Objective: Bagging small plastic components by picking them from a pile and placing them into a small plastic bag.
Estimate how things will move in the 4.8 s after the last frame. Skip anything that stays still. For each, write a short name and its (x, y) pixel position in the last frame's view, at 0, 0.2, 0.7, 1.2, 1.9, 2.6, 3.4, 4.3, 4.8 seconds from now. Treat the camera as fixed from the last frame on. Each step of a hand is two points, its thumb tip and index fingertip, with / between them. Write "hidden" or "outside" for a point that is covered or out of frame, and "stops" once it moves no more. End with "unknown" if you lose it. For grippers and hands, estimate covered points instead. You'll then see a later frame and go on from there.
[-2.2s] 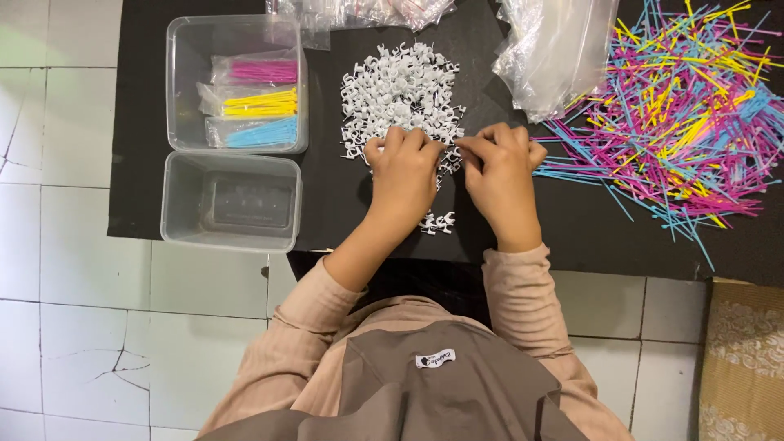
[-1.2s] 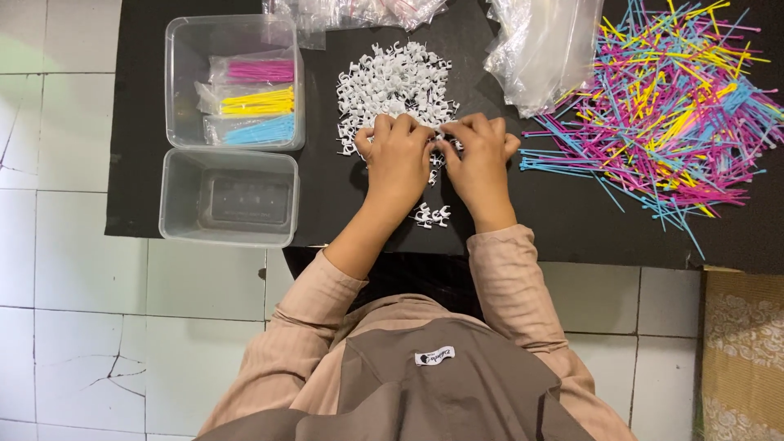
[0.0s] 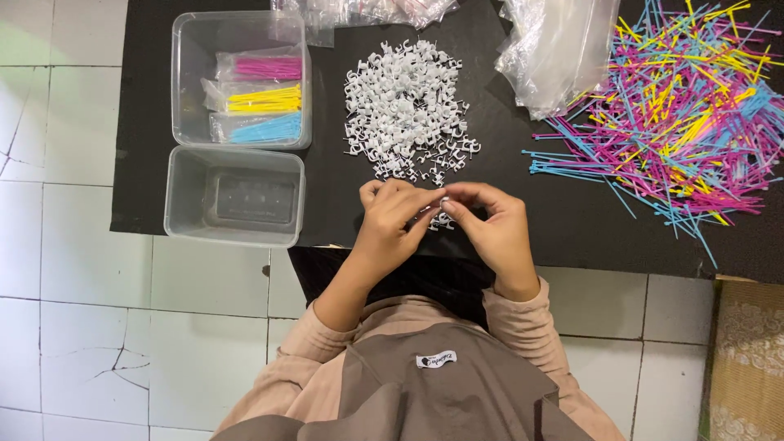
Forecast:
white cable clip: hidden hidden hidden hidden hidden hidden hidden (427, 147) (408, 222)
left hand: (438, 210)/(444, 195) (431, 220)/(438, 209) (428, 234)/(431, 200) (445, 226)/(449, 203) (432, 182)/(428, 159) (420, 147)/(418, 136) (422, 133)/(423, 120) (423, 155)/(424, 150) (401, 222)/(401, 222)
right hand: (439, 204)/(443, 193) (440, 214)/(438, 210) (444, 230)/(449, 194) (454, 228)/(451, 197) (462, 183)/(464, 156) (435, 139)/(437, 134) (439, 127)/(435, 124) (427, 146)/(426, 144) (415, 220)/(409, 219)

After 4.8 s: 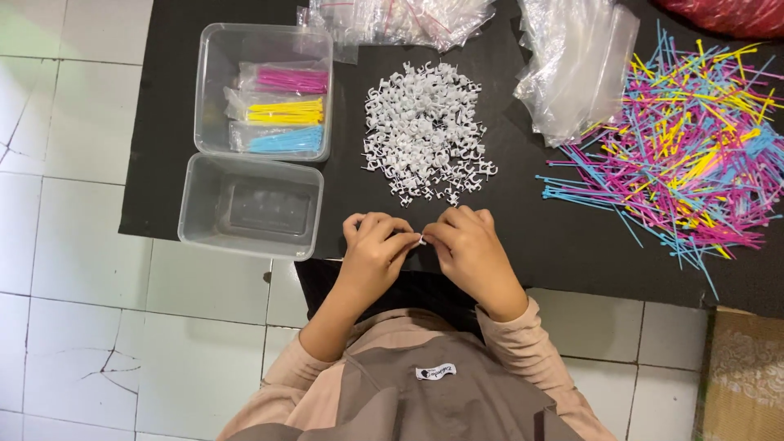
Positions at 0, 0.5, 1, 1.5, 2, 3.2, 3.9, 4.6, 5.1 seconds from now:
left hand: (416, 241)/(417, 241) (406, 218)/(408, 214) (397, 174)/(396, 165) (401, 174)/(399, 166) (409, 176)/(409, 167) (421, 252)/(415, 230) (427, 247)/(419, 217) (453, 223)/(448, 201) (453, 216)/(453, 198)
right hand: (430, 239)/(425, 238) (430, 214)/(427, 211) (410, 174)/(402, 162) (410, 172)/(410, 172) (422, 167)/(427, 167) (433, 236)/(435, 235) (454, 226)/(451, 219) (493, 179)/(495, 162) (496, 172)/(496, 174)

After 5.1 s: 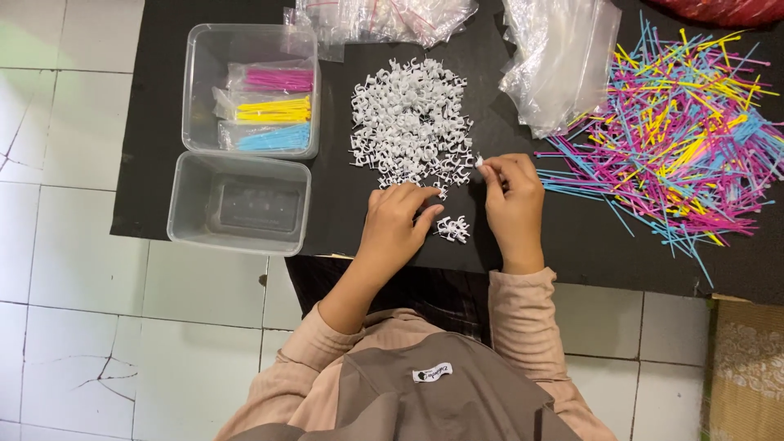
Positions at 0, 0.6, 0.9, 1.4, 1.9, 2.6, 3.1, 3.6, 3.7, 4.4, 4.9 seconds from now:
white cable clip: (479, 162) (433, 231) (418, 227) (425, 229) hidden hidden hidden hidden hidden hidden hidden
white cable clip: hidden hidden hidden hidden hidden (462, 174) (445, 215) (428, 226) (427, 225) hidden hidden
left hand: (441, 209)/(440, 191) (421, 233)/(423, 233) (416, 240)/(415, 216) (424, 239)/(427, 217) (455, 201)/(453, 182) (453, 176)/(456, 160) (434, 216)/(437, 213) (423, 233)/(425, 225) (424, 233)/(424, 225) (459, 182)/(458, 170) (468, 168)/(463, 164)
right hand: (482, 165)/(483, 166) (433, 231)/(430, 220) (424, 229)/(426, 229) (451, 212)/(449, 209) (474, 174)/(472, 168) (463, 171)/(466, 171) (442, 224)/(449, 206) (431, 228)/(431, 228) (430, 228)/(429, 228) (470, 167)/(471, 157) (468, 170)/(473, 163)

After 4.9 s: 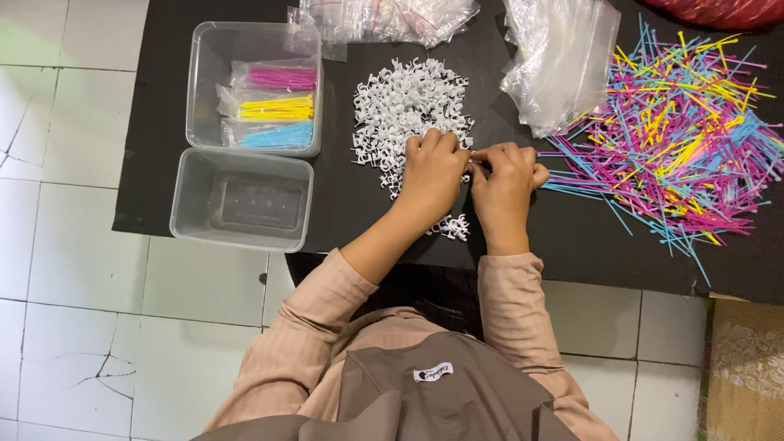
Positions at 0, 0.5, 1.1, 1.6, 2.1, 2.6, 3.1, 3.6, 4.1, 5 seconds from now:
left hand: (469, 167)/(464, 163) (443, 204)/(442, 200) (413, 241)/(411, 212) (427, 241)/(432, 215) (426, 244)/(431, 216) (421, 242)/(420, 213) (436, 147)/(431, 124) (418, 66)/(409, 44) (407, 45)/(400, 17) (426, 30)/outside
right hand: (469, 169)/(475, 162) (447, 202)/(450, 199) (459, 244)/(467, 210) (447, 246)/(447, 211) (446, 251)/(442, 218) (444, 251)/(449, 213) (445, 157)/(449, 128) (432, 74)/(435, 51) (420, 65)/(416, 30) (457, 8)/outside

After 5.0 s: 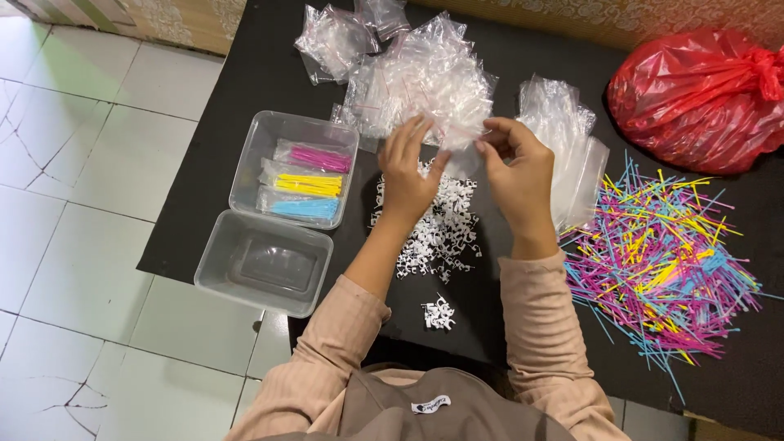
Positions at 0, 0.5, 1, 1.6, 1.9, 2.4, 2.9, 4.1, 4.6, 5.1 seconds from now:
small clear plastic bag: (464, 154) (443, 232) (440, 313) (427, 349) (419, 358) (418, 358) (420, 332) (408, 318) (394, 320) (404, 317)
left hand: (450, 153)/(431, 123) (435, 216)/(428, 218) (431, 288)/(443, 291) (440, 386)/(443, 328) (436, 371)/(444, 337) (417, 350)/(426, 342) (422, 343)/(413, 315) (427, 340)/(430, 328) (409, 333)/(392, 306) (420, 332)/(402, 303)
right hand: (478, 145)/(484, 123) (453, 225)/(454, 204) (448, 319)/(455, 297) (432, 358)/(438, 348) (420, 363)/(416, 362) (434, 374)/(435, 369) (438, 335)/(437, 325) (402, 362)/(406, 347) (466, 323)/(464, 317) (455, 315)/(454, 307)

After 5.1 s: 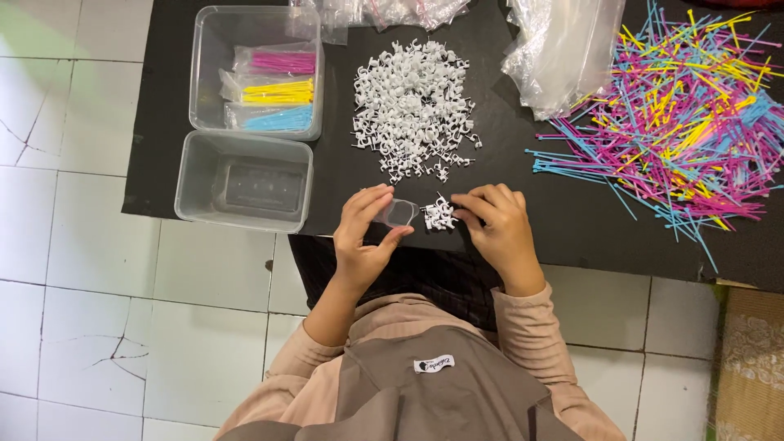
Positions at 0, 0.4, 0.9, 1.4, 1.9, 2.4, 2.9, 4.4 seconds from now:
small clear plastic bag: (396, 213) (401, 212) (417, 215) (441, 225) (384, 206) (393, 210) stops
white cable clip: (451, 212) (449, 211) (476, 208) (448, 227) hidden hidden hidden hidden
left hand: (416, 227)/(390, 197) (418, 224)/(395, 195) (433, 234)/(413, 198) (459, 244)/(444, 204) (402, 221)/(378, 189) (409, 225)/(387, 194) stops
right hand: (455, 210)/(452, 201) (455, 208)/(453, 211) (483, 212)/(481, 212) (463, 232)/(464, 223) (450, 198)/(451, 193) (443, 191)/(451, 196) (446, 201)/(454, 199) (460, 204)/(463, 197)

